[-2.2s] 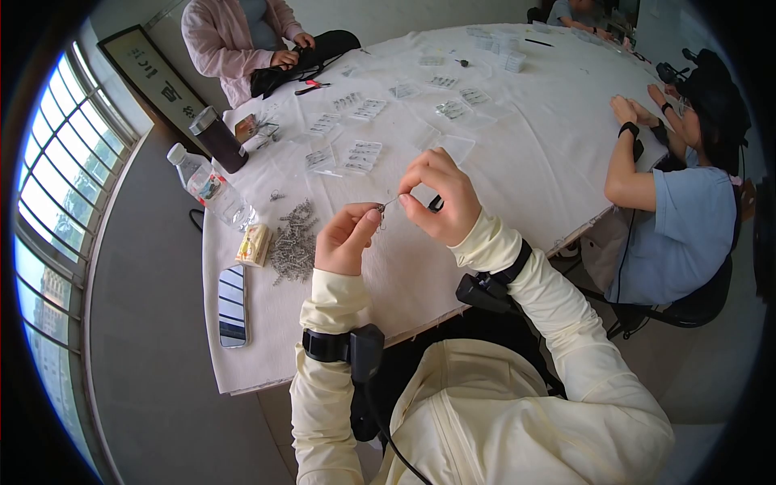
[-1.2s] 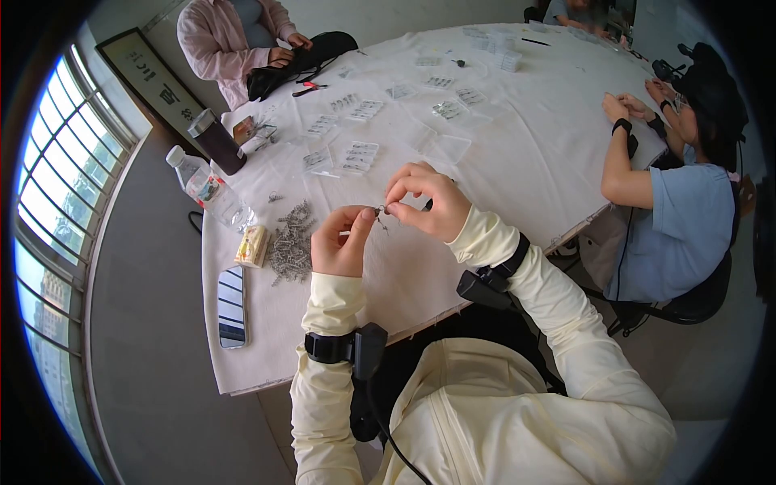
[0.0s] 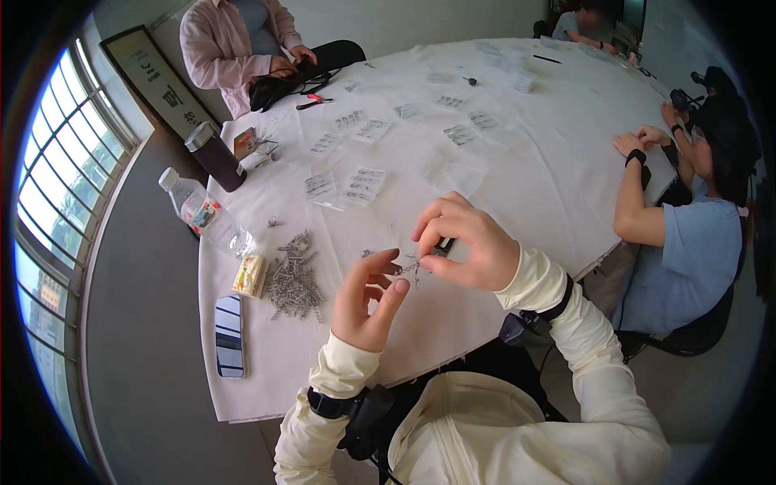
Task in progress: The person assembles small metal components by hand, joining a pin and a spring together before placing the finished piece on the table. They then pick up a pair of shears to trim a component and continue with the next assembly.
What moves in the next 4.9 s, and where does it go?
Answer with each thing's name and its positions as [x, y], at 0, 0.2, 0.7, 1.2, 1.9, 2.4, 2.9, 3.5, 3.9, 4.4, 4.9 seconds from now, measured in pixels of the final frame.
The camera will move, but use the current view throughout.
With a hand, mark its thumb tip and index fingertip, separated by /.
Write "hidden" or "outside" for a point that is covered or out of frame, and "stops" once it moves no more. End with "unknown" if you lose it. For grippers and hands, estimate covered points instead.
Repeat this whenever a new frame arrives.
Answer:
small metal pin and spring assembly: [412, 266] [500, 199] [575, 164] [577, 166] stops
small metal pin and spring assembly: [369, 255] [369, 255] [369, 255] [369, 255] [369, 255] [369, 255] [369, 255] [369, 255] [369, 255] [369, 255] [333, 275]
clear plastic bag: [455, 175] [455, 175] [455, 175] [455, 175] [455, 175] [455, 175] [455, 175] [458, 181] [505, 143] stops
left hand: [403, 281]/[399, 264] [379, 296]/[375, 276] [323, 268]/[324, 258] [335, 279]/[335, 265] [323, 279]/[325, 275] [314, 308]/[319, 298] [292, 276]/[296, 270] [281, 265]/[285, 263] [303, 275]/[299, 255] [310, 278]/[307, 253] [320, 282]/[309, 249]
right hand: [430, 261]/[433, 256] [514, 197]/[515, 190] [584, 157]/[583, 155] [515, 161]/[514, 156] [373, 274]/[369, 271] [366, 280]/[364, 273] [462, 197]/[454, 184] [491, 192]/[489, 187] [533, 133]/[538, 132] [534, 125]/[537, 117] [342, 288]/[345, 275]

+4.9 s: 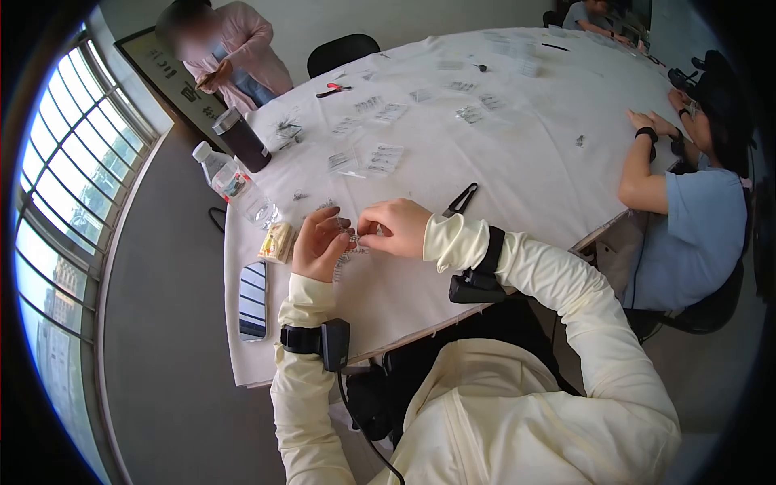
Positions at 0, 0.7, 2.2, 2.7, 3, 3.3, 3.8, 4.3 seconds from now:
small metal pin and spring assembly: [355, 239] [357, 224] [353, 228] [353, 227] [340, 221] [373, 206] [379, 207] [384, 212]
left hand: [345, 237]/[335, 208] [345, 232]/[349, 220] [345, 236]/[343, 224] [347, 233]/[346, 225] [345, 229]/[342, 218] [367, 213]/[364, 206] [371, 210]/[365, 204] [378, 217]/[377, 207]
right hand: [365, 242]/[367, 231] [366, 235]/[371, 228] [384, 227]/[381, 221] [388, 227]/[384, 222] [385, 218]/[383, 212] [386, 204]/[379, 199] [388, 207]/[383, 201] [391, 201]/[389, 193]

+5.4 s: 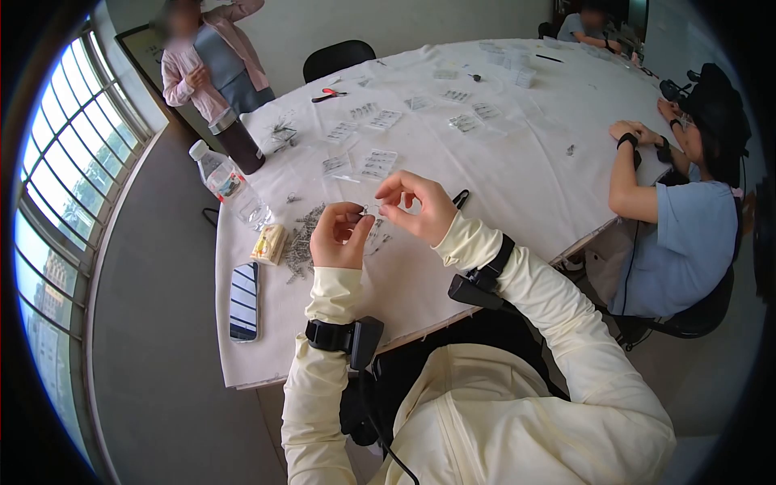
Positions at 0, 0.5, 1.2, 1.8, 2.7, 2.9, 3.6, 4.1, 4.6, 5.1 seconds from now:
left hand: [369, 220]/[359, 211] [374, 222]/[367, 213] [373, 222]/[367, 211] [374, 221]/[371, 217] stops

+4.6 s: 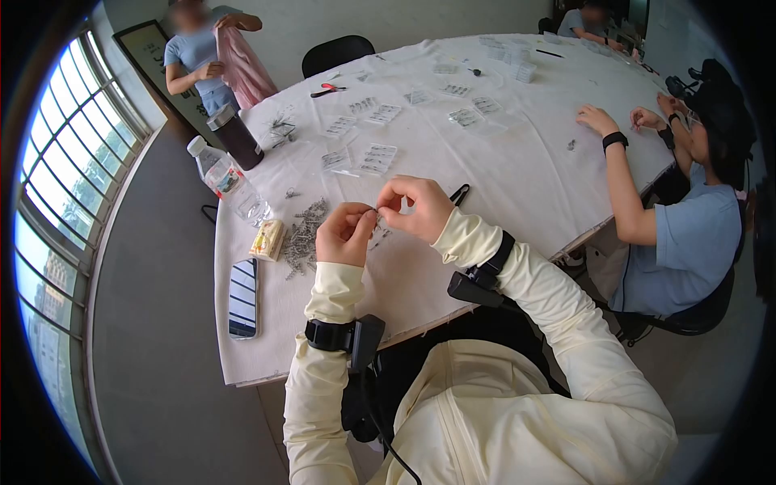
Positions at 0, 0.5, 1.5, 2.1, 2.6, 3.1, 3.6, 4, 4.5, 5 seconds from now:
small metal pin and spring assembly: [376, 211] [374, 213] [369, 218] [365, 219] [364, 220] [366, 218] [366, 212] [360, 212] [358, 211] [373, 213]
left hand: [371, 213]/[372, 213] [373, 214]/[372, 215] [361, 207]/[363, 206] [355, 206]/[358, 207] [353, 207]/[356, 207] [354, 207]/[357, 206] [355, 207]/[358, 205] [347, 205]/[352, 204] [342, 205]/[346, 203] [358, 210]/[362, 209]
right hand: [384, 212]/[384, 206] [380, 210]/[382, 207] [377, 219]/[373, 224] [377, 221]/[378, 213] [377, 226]/[375, 216] [378, 222]/[376, 215] [380, 213]/[378, 206] [379, 205]/[374, 199] [367, 220]/[366, 215] [376, 202]/[375, 204]

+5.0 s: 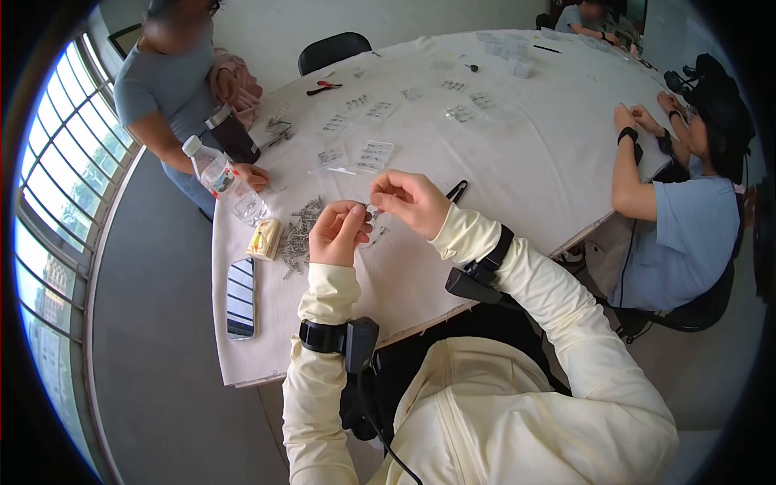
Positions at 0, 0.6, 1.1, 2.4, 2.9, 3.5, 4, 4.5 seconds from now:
right hand: [372, 200]/[371, 202] [375, 208]/[374, 208] [376, 200]/[373, 199] [375, 201]/[375, 198] [378, 207]/[383, 201] [376, 208]/[386, 204] [378, 213]/[386, 205] [384, 186]/[395, 192]

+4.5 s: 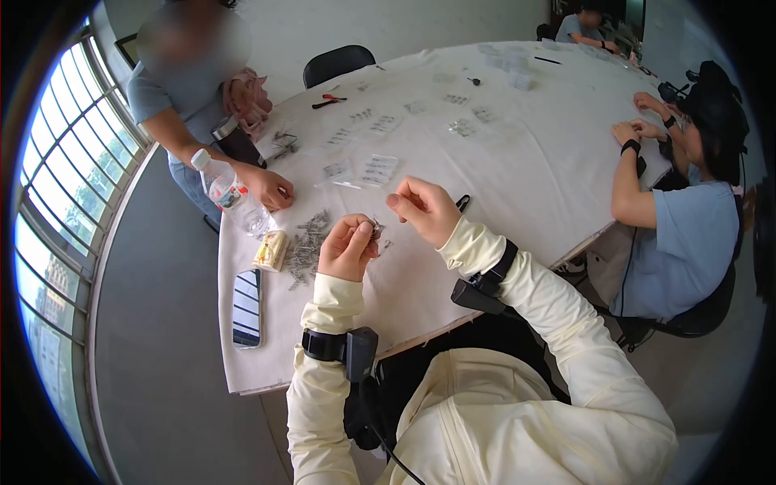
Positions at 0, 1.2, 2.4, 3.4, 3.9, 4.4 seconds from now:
right hand: [388, 204]/[399, 209] [387, 217]/[385, 220] [390, 206]/[388, 209] [388, 213]/[383, 214] [385, 218]/[385, 218] [387, 221]/[389, 219]

